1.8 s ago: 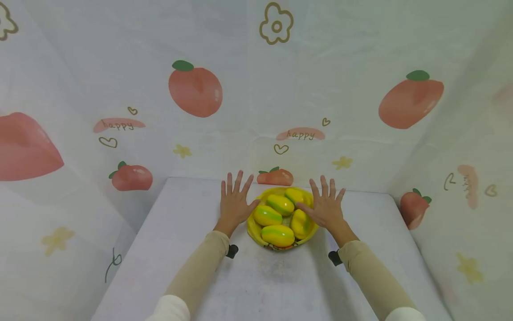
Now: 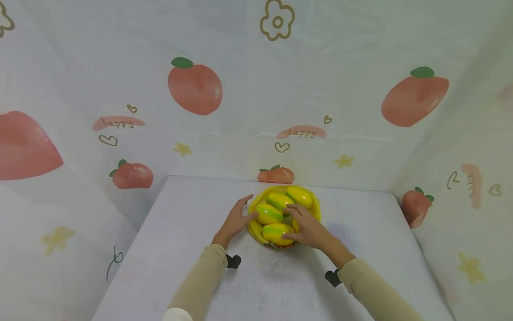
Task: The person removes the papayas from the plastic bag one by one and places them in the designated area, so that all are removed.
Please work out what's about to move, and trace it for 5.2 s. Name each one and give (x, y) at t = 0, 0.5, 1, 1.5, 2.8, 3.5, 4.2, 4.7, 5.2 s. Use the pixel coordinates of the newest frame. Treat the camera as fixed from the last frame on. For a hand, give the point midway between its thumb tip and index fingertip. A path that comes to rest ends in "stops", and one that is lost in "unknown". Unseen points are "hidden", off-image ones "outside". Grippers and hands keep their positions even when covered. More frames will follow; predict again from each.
yellow-green papaya: (278, 234) (278, 234) (278, 233) (277, 234) (278, 222) (299, 203) (330, 193) (339, 197) (339, 203)
right hand: (280, 225) (275, 234) (275, 237) (275, 237) (277, 224) (297, 205) (330, 194) (339, 198) (341, 204)

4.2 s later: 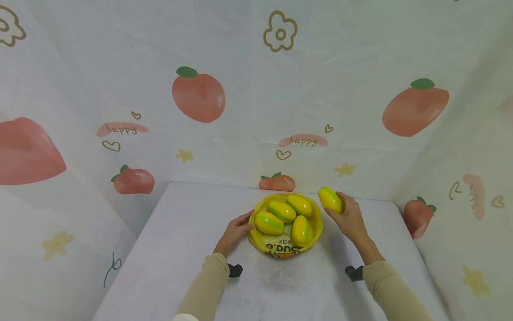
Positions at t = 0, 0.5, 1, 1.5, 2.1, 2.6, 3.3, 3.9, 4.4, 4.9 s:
yellow-green papaya: (331, 201) (340, 205) (340, 211) (340, 213) (336, 214) stops
right hand: (331, 202) (340, 206) (342, 212) (342, 212) (340, 208) (332, 200) (313, 204) (300, 217) (292, 223) (290, 228)

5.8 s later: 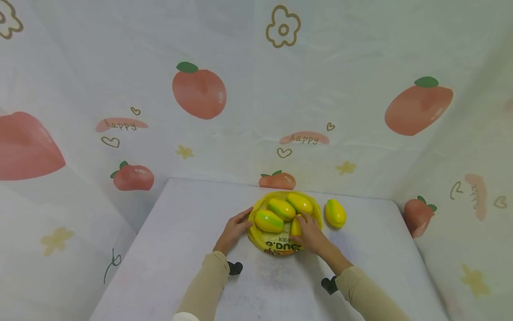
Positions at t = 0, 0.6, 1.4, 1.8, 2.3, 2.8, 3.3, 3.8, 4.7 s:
yellow-green papaya: (299, 228) (300, 226) (304, 217) (312, 210) (327, 206) (341, 206) (352, 209) (355, 216) (353, 224)
right hand: (292, 229) (293, 227) (299, 216) (307, 212) (323, 207) (338, 208) (348, 209) (352, 216) (349, 222)

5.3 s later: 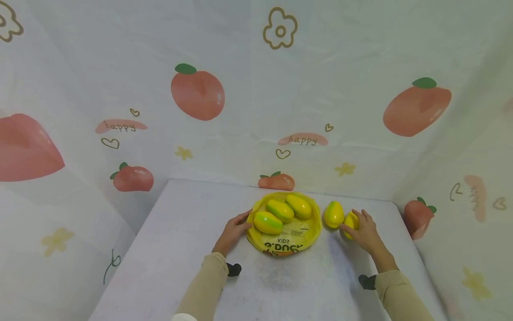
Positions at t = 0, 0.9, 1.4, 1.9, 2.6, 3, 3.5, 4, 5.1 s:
right hand: (347, 220) (332, 210) (313, 211) (296, 214) (276, 223) (268, 223) (263, 223) stops

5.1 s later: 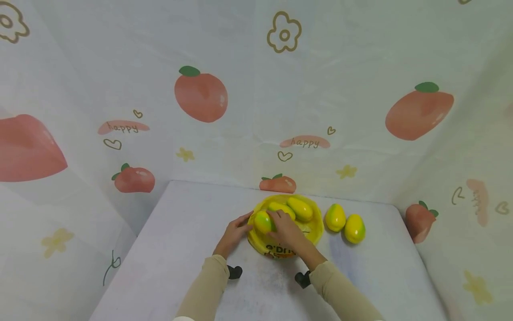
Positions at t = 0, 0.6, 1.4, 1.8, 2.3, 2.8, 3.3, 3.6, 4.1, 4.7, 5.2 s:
yellow-green papaya: (265, 223) (276, 214) (310, 211) (325, 217) (335, 225) (336, 234) (334, 238) (334, 240) (334, 241) stops
right hand: (264, 224) (275, 216) (310, 214) (326, 218) (337, 228) (338, 237) (335, 241) (335, 242) (335, 243) (334, 229) (327, 219)

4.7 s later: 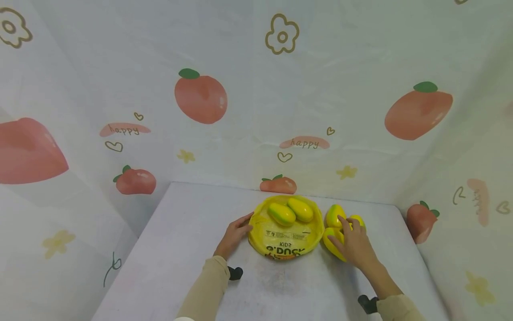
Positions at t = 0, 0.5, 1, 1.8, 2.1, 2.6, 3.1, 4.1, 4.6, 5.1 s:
right hand: (334, 229) (327, 219) (314, 213) (296, 213) unknown

